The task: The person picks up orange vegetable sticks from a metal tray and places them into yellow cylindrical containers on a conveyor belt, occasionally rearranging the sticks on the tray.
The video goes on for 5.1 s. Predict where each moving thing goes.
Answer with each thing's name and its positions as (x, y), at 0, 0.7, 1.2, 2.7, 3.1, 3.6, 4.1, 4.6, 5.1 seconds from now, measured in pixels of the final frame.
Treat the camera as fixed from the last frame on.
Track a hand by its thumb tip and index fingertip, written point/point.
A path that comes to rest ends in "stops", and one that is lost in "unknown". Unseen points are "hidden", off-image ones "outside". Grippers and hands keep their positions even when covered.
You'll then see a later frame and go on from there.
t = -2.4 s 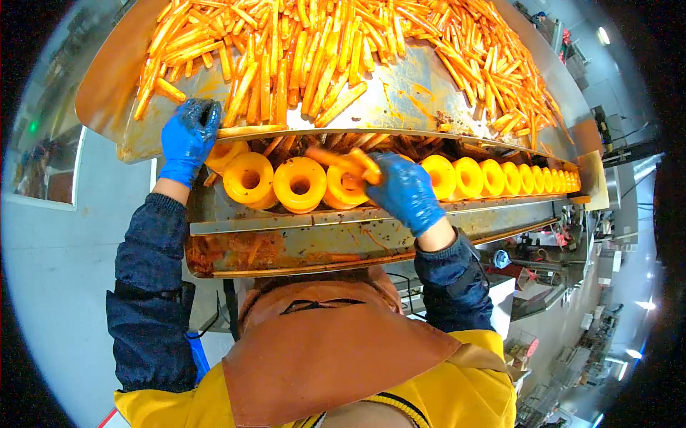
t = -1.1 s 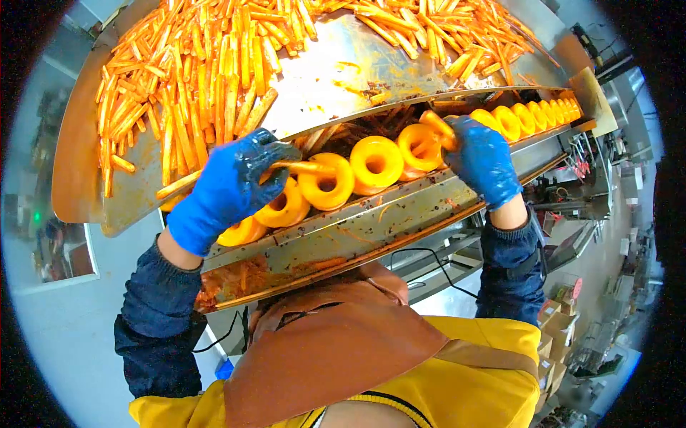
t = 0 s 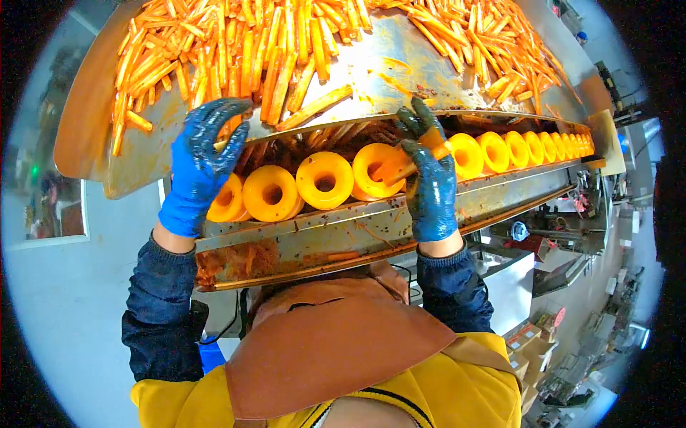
orange vegetable stick: (209, 151) (209, 151) (209, 151) (209, 151) (209, 151) (209, 151) (209, 151) (223, 147) hidden
orange vegetable stick: (314, 108) (314, 108) (314, 108) (314, 108) (294, 102) (244, 112) hidden hidden hidden
bunch of orange vegetable sticks: hidden hidden (226, 50) (305, 213) hidden hidden hidden hidden hidden
bunch of orange vegetable sticks: hidden hidden (363, 57) (353, 183) (397, 186) (336, 187) hidden hidden hidden
bunch of orange vegetable sticks: hidden hidden hidden hidden hidden hidden hidden (312, 67) (353, 74)
left hand: (243, 127)/(246, 105) (273, 93)/(276, 53) (220, 72)/(226, 54) (310, 234)/(312, 186) (281, 114)/(287, 85) (233, 117)/(232, 97) (191, 116)/(170, 92) (222, 159)/(216, 142) (231, 95)/(216, 76)
right hand: (407, 145)/(416, 107) (354, 55)/(361, 54) (346, 51)/(357, 55) (341, 156)/(348, 144) (391, 141)/(397, 131) (348, 132)/(352, 116) (303, 79)/(313, 79) (297, 60)/(316, 53) (328, 72)/(346, 67)

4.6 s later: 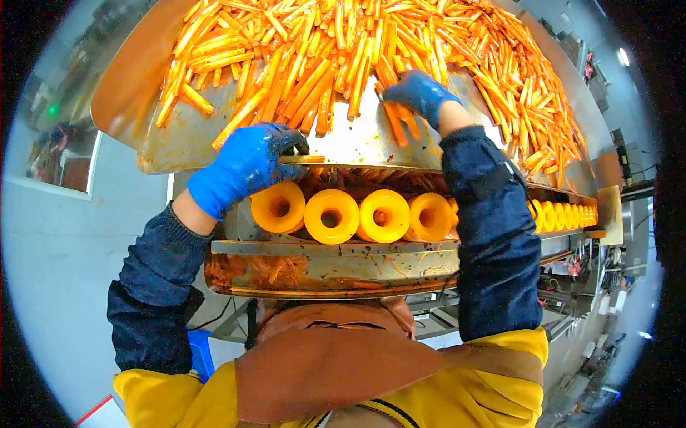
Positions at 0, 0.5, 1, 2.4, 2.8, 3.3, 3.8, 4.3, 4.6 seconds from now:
bunch of orange vegetable sticks: (394, 107) (432, 127) (434, 197) (438, 216) (462, 216) (448, 214) (346, 224) hidden hidden
bunch of orange vegetable sticks: hidden (296, 112) (253, 98) (406, 195) (336, 144) (361, 177) (302, 238) hidden hidden
orange vegetable stick: hidden (416, 101) (416, 101) (416, 101) (416, 101) (416, 101) (416, 101) (416, 101) (403, 92)
bunch of orange vegetable sticks: hidden hidden hidden hidden hidden hidden hidden (253, 124) (267, 106)
left hand: (302, 172)/(298, 153) (317, 109)/(304, 84) (269, 84)/(271, 70) (400, 224)/(396, 194) (347, 190)/(344, 170) (349, 213)/(342, 189) (308, 248)/(310, 223) (260, 156)/(251, 129) (261, 127)/(256, 87)
right hand: (385, 96)/(399, 94) (413, 119)/(425, 118) (412, 196)/(416, 187) (414, 219)/(415, 202) (445, 212)/(443, 204) (433, 195)/(415, 190) (320, 237)/(318, 219) (402, 132)/(403, 120) (418, 101)/(417, 89)

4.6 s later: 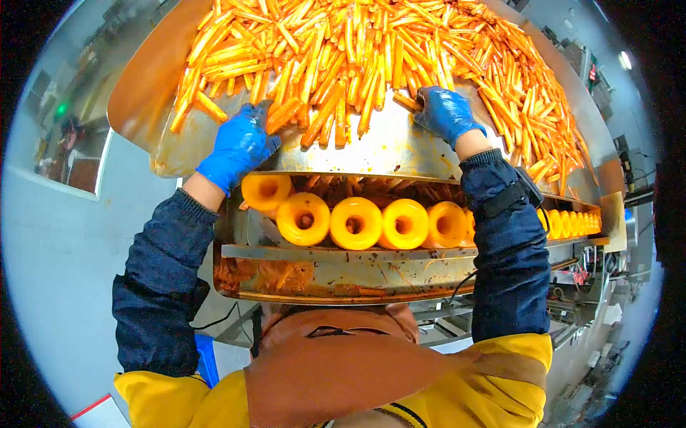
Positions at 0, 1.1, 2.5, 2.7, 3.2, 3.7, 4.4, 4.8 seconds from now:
orange vegetable stick: (409, 104) (398, 189) hidden hidden hidden hidden hidden hidden
bunch of orange vegetable sticks: (281, 116) (261, 119) (241, 182) (235, 192) (243, 198) (226, 193) hidden hidden
bunch of orange vegetable sticks: hidden hidden hidden hidden hidden hidden (335, 117) (308, 122)
left hand: (274, 136)/(270, 97) (258, 131)/(253, 109) (253, 181)/(255, 155) (256, 195)/(259, 169) (256, 190)/(256, 176) (235, 183)/(235, 173) (350, 118)/(329, 104) (320, 115)/(324, 111)
right hand: (424, 113)/(423, 101) (443, 202)/(441, 178) (441, 133)/(443, 130) (443, 129)/(446, 130) (442, 133)/(445, 135) stops

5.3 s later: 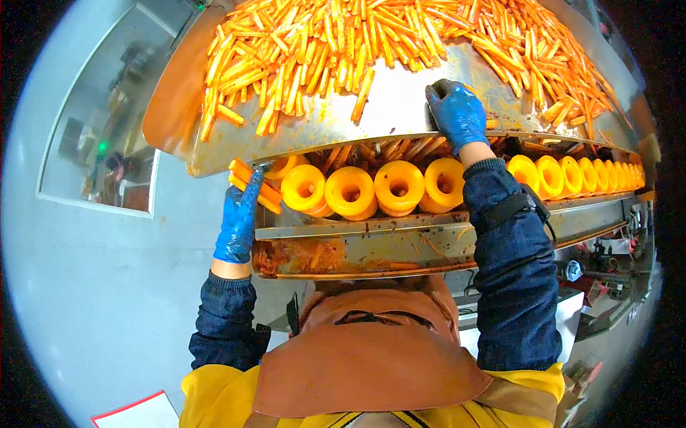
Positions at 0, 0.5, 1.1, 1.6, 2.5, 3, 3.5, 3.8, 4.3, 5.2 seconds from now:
bunch of orange vegetable sticks: (255, 185) (268, 192) (254, 177) hidden hidden hidden hidden hidden hidden hidden
bunch of orange vegetable sticks: hidden hidden hidden (294, 101) (248, 182) (252, 180) (278, 179) (266, 177) (270, 176) (283, 181)
left hand: (260, 174)/(267, 175) (272, 180)/(274, 171) (261, 172)/(261, 163) (303, 93)/(285, 87) (266, 180)/(261, 168) (263, 175)/(261, 158) (290, 182)/(287, 171) (285, 176)/(285, 168) (291, 178)/(292, 158) (293, 178)/(286, 152)

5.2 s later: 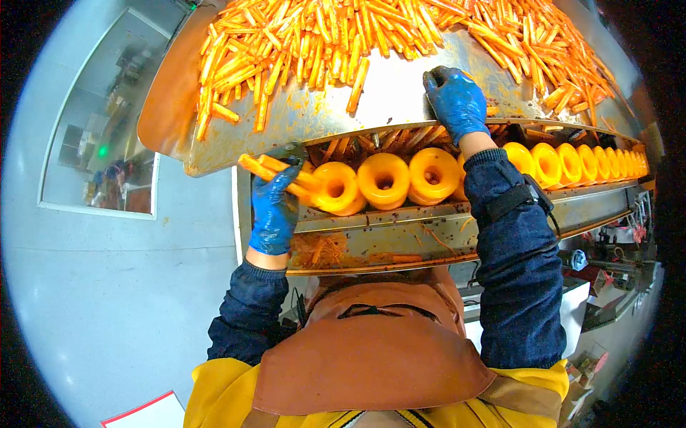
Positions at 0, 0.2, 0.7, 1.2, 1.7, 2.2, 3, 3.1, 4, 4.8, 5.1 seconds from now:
bunch of orange vegetable sticks: (279, 177) (303, 180) hidden hidden hidden hidden hidden hidden hidden hidden hidden
pile of orange vegetable sticks: (371, 32) (371, 32) (371, 32) (349, 20) (338, 41) (340, 56) (352, 67) stops
bunch of orange vegetable sticks: hidden hidden hidden hidden hidden hidden (473, 97) (468, 124) (410, 153) hidden hidden
pair of orange vegetable sticks: hidden hidden hidden hidden hidden (385, 110) (385, 110) (385, 110) (385, 110) (387, 111) (413, 115)
left hand: (289, 174)/(281, 147) (318, 175)/(314, 152) (287, 165)/(279, 143) (215, 66)/(203, 70) (295, 28)/(304, 10) (254, 78)/(242, 56) (273, 121)/(265, 102) stops
right hand: (426, 76)/(435, 77) (426, 76)/(434, 78) (425, 79)/(432, 81) (466, 24)/(489, 17) (349, 15)/outside (413, 46)/(414, 22) (466, 81)/(455, 73) (454, 124)/(449, 108) (422, 169)/(423, 142) (397, 126)/(395, 100) (398, 126)/(386, 108)

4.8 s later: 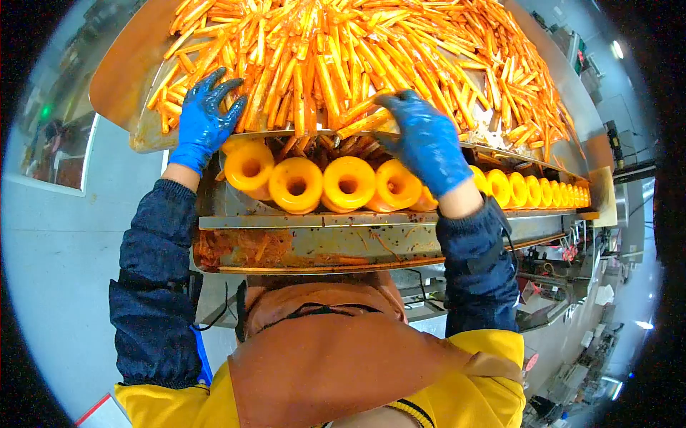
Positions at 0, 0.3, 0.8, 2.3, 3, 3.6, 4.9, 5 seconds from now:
pair of orange vegetable sticks: (364, 116) (392, 125) (412, 172) hidden hidden hidden hidden hidden
bunch of orange vegetable sticks: hidden hidden hidden (292, 68) (275, 137) (285, 155) hidden hidden
bunch of orange vegetable sticks: hidden hidden hidden (473, 109) (391, 170) (396, 162) hidden hidden
left hand: (241, 99)/(240, 80) (241, 100)/(238, 81) (242, 100)/(239, 81) (304, 55)/(291, 37) (282, 151)/(286, 136) (311, 163)/(311, 145) (262, 95)/(262, 87) (256, 97)/(263, 89)
right hand: (382, 134)/(385, 108) (384, 135)/(379, 116) (393, 170)/(394, 144) (473, 92)/(463, 90) (384, 180)/(397, 161) (386, 170)/(393, 156) (396, 88)/(393, 97) (402, 111)/(404, 94)

